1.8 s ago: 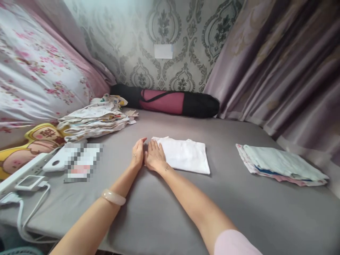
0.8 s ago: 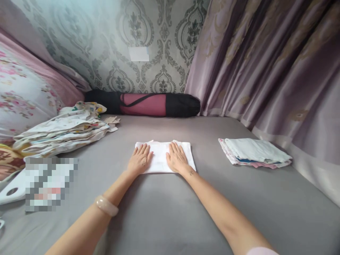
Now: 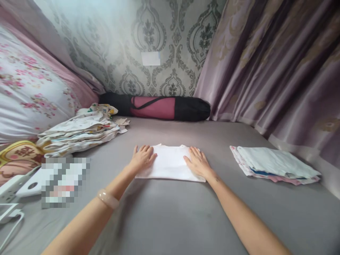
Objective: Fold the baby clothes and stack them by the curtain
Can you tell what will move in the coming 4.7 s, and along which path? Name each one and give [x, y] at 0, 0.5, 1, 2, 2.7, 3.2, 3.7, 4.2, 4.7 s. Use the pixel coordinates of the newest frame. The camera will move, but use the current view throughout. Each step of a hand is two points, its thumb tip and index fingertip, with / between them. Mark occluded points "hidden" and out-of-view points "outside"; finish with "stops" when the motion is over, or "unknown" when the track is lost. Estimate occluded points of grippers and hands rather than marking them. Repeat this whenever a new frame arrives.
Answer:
folded white baby garment: [171, 161] [171, 161] [175, 157] [174, 173] stops
left hand: [155, 153]/[154, 149] [153, 148]/[152, 147] [151, 139]/[150, 138] [157, 173]/[164, 167] [169, 165]/[166, 155] [161, 162]/[157, 153] [153, 160]/[151, 153] [144, 165]/[145, 159] [136, 161]/[142, 161]
right hand: [186, 155]/[188, 149] [191, 150]/[189, 147] [200, 145]/[197, 143] [195, 176]/[185, 174] [172, 167]/[171, 156] [183, 164]/[184, 155] [187, 163]/[188, 154] [169, 168]/[169, 158] [149, 166]/[153, 156]

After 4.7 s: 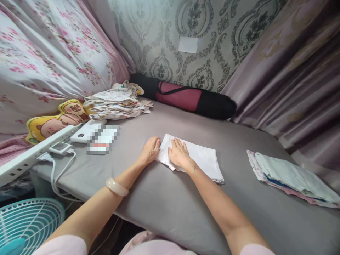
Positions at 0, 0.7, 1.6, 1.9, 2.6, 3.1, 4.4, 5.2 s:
folded white baby garment: [191, 157] [191, 157] [188, 158] [184, 159] [190, 157] [275, 163] [282, 170] [267, 162]
left hand: [159, 140]/[162, 142] [161, 143]/[162, 139] [166, 151]/[167, 145] [166, 145]/[160, 144] unknown
right hand: [169, 147]/[173, 140] [174, 143]/[176, 135] [209, 157]/[209, 151] [218, 164]/[218, 165] [218, 165]/[220, 156] [324, 183]/[317, 168] [328, 181]/[318, 177] [309, 169]/[314, 170]

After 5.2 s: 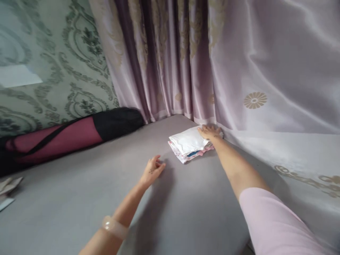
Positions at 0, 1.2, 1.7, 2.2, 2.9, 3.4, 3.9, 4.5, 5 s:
printed long-sleeve baby shirt: outside outside outside outside outside outside outside [5, 243] [28, 227]
left hand: [165, 163]/[161, 157] [67, 233]/[74, 213] [67, 233]/[74, 212] [7, 231]/[15, 220] outside [10, 204]/[21, 192] [65, 215]/[78, 209] [90, 240]/[112, 231] [74, 207]/[89, 198]

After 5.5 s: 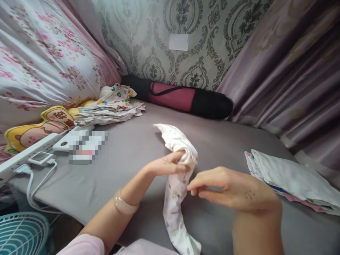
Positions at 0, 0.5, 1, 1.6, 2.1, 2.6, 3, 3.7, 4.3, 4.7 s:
printed long-sleeve baby shirt: [181, 159] [186, 175] [182, 152] [187, 151] [183, 151] [182, 150] [182, 150] [181, 147] [185, 147] [182, 154]
left hand: [188, 169]/[188, 164] [192, 198]/[192, 195] [170, 146]/[170, 140] [170, 150]/[166, 149] [167, 144]/[164, 146] [166, 143]/[163, 143] [168, 143]/[163, 143] [166, 135]/[162, 136] [157, 104]/[156, 101] [162, 105]/[158, 104]
right hand: [200, 193]/[187, 196] [192, 164]/[180, 166] [228, 147]/[225, 145] [216, 150]/[208, 150] [204, 146]/[201, 145] [202, 145]/[201, 145] [200, 148]/[202, 149] [204, 138]/[203, 141] [234, 114]/[227, 113] [229, 123]/[221, 124]

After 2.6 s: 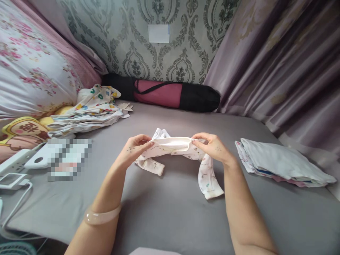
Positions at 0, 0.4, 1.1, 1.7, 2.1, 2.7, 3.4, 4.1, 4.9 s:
printed long-sleeve baby shirt: [173, 149] [173, 149] [172, 146] [170, 149] [168, 156] [176, 156] [197, 141] [185, 134] [182, 132]
left hand: [156, 144]/[153, 144] [158, 144]/[153, 144] [154, 136]/[151, 137] [133, 105]/[133, 101] [140, 105]/[137, 104] [157, 98]/[149, 100] [128, 78]/[131, 81] [156, 97]/[152, 101] [143, 99]/[143, 93]
right hand: [193, 141]/[192, 141] [191, 144]/[194, 144] [194, 134]/[193, 137] [218, 108]/[212, 106] [214, 118]/[207, 119] [227, 115]/[217, 114] [233, 124]/[217, 123] [224, 113]/[213, 113] [237, 108]/[230, 105]

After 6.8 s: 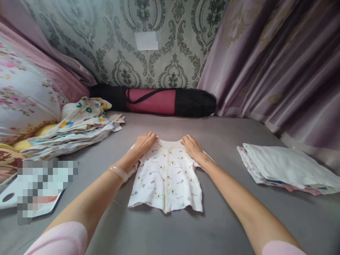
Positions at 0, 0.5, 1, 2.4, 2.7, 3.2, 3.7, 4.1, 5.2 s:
printed long-sleeve baby shirt: [167, 175] [165, 167] [161, 166] stops
left hand: [157, 138]/[154, 139] [158, 137]/[157, 135] [189, 147]/[191, 146] [199, 157]/[194, 144] [199, 159]/[192, 142] [191, 141]/[192, 141] [190, 141]/[190, 141] [206, 152]/[205, 150] [225, 167]/[222, 165]
right hand: [182, 142]/[181, 142] [194, 138]/[194, 140] [219, 179]/[216, 167] [232, 159]/[229, 156] [237, 155]/[235, 151] [237, 153]/[236, 154] [236, 155]/[229, 150] [232, 154]/[228, 152] [231, 154]/[229, 150]

